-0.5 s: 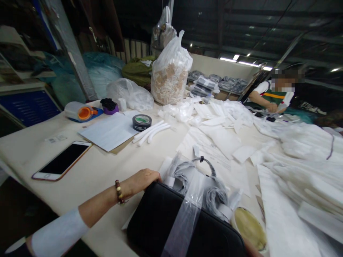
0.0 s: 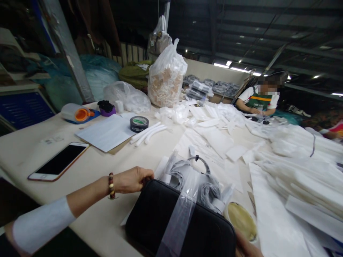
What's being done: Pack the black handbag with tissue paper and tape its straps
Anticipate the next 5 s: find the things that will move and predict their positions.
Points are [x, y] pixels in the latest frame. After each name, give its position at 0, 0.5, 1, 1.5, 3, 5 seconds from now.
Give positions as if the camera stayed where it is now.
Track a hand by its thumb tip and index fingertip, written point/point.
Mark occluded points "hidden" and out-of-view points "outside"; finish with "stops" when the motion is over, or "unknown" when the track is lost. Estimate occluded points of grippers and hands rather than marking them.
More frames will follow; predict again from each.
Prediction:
black handbag: [182, 213] [184, 204] [184, 204] [184, 204] [183, 224] [184, 220]
white tissue paper strip: hidden hidden [137, 188] [127, 181] hidden hidden
left hand: [147, 187]/[152, 188] [134, 183]/[144, 184] [119, 177]/[133, 170] [103, 170]/[113, 167] [133, 243]/[152, 189] [153, 214]/[149, 201]

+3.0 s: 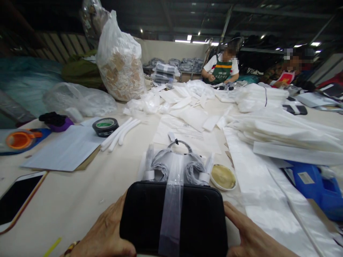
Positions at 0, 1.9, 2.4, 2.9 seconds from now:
black handbag: [174, 203] [173, 200] [171, 204] [173, 196]
left hand: [131, 243]/[136, 187] [139, 210]/[137, 200] [135, 214]/[145, 200] [137, 175]/[137, 178]

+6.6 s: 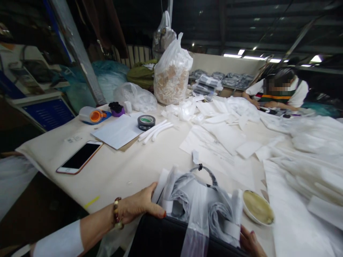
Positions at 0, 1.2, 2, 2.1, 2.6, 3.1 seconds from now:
black handbag: [196, 228] [155, 142] [177, 191] [179, 190] [177, 191] [178, 194]
left hand: [164, 215]/[169, 184] [149, 147]/[164, 99] [160, 167]/[159, 160] [159, 174]/[159, 165] [152, 169]/[149, 164] [149, 185]/[147, 179]

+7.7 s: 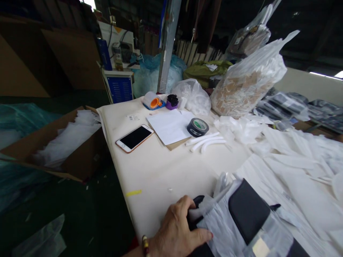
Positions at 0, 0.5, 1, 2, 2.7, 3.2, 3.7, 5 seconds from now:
black handbag: [244, 236] [256, 252] outside outside stops
left hand: [206, 236]/[196, 213] [217, 254]/[205, 211] [214, 241]/[203, 209] outside outside outside outside outside

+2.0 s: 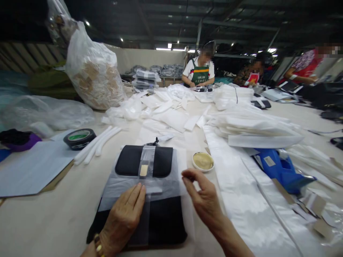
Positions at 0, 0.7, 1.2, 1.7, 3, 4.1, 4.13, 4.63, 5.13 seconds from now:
white tissue paper strip: [188, 214] [215, 217] [186, 197] [140, 191] [135, 185] [134, 190] [134, 190] [131, 191] [135, 189]
left hand: [135, 199]/[144, 190] [142, 194]/[145, 188] [138, 193]/[143, 188] [129, 191]/[137, 188] [132, 190]/[139, 188] [129, 199]/[130, 197] [128, 198]/[130, 197] [125, 197]/[123, 206] [123, 194]/[123, 203]
right hand: [185, 180]/[182, 177] [214, 198]/[202, 190] [186, 177]/[186, 181] [146, 184]/[149, 187] [141, 180]/[140, 177] [147, 187]/[154, 190] [147, 187]/[154, 190] [148, 190]/[154, 194] [158, 186]/[161, 192]

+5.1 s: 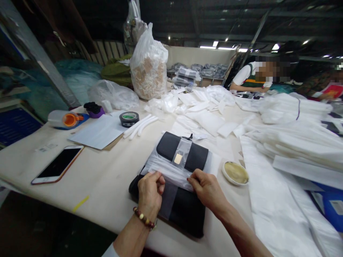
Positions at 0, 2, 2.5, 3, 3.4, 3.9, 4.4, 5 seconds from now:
small piece of clear tape: hidden hidden outside outside [192, 182] [185, 180] [188, 182] hidden
right hand: [190, 178]/[192, 185] outside outside outside [192, 181]/[199, 194] [189, 177]/[196, 188] [190, 180]/[194, 188] [198, 183]/[209, 183]

